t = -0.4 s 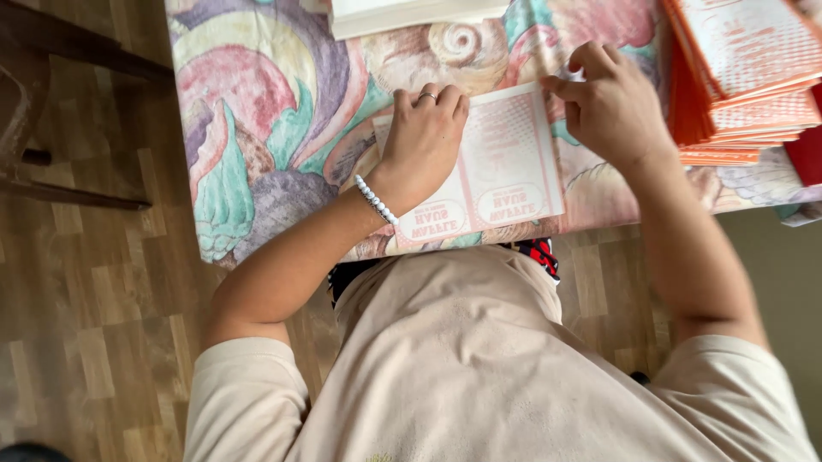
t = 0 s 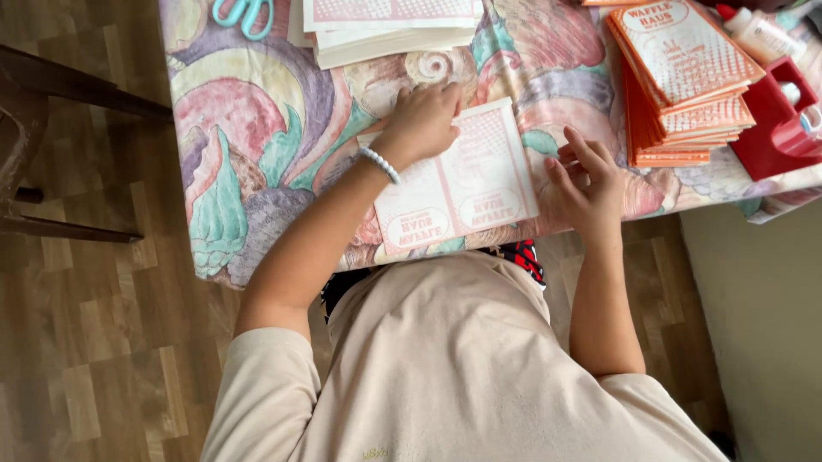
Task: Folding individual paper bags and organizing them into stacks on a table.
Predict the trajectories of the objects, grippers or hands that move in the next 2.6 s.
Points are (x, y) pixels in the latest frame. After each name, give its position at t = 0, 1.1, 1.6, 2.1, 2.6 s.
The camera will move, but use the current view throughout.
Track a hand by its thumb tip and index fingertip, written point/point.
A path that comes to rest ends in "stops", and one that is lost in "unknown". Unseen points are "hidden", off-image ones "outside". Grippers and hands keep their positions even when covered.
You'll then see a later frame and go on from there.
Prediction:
white paper bag sheet with faint red print: (450, 176) (470, 107) (465, 139) stops
left hand: (454, 128)/(455, 120) (413, 81)/(424, 71) (382, 135)/(389, 101) (363, 148)/(389, 153) (359, 139)/(385, 138)
right hand: (552, 162)/(565, 132) (585, 165)/(647, 78) (509, 122)/(531, 101) (498, 138)/(544, 83) (487, 130)/(516, 103)

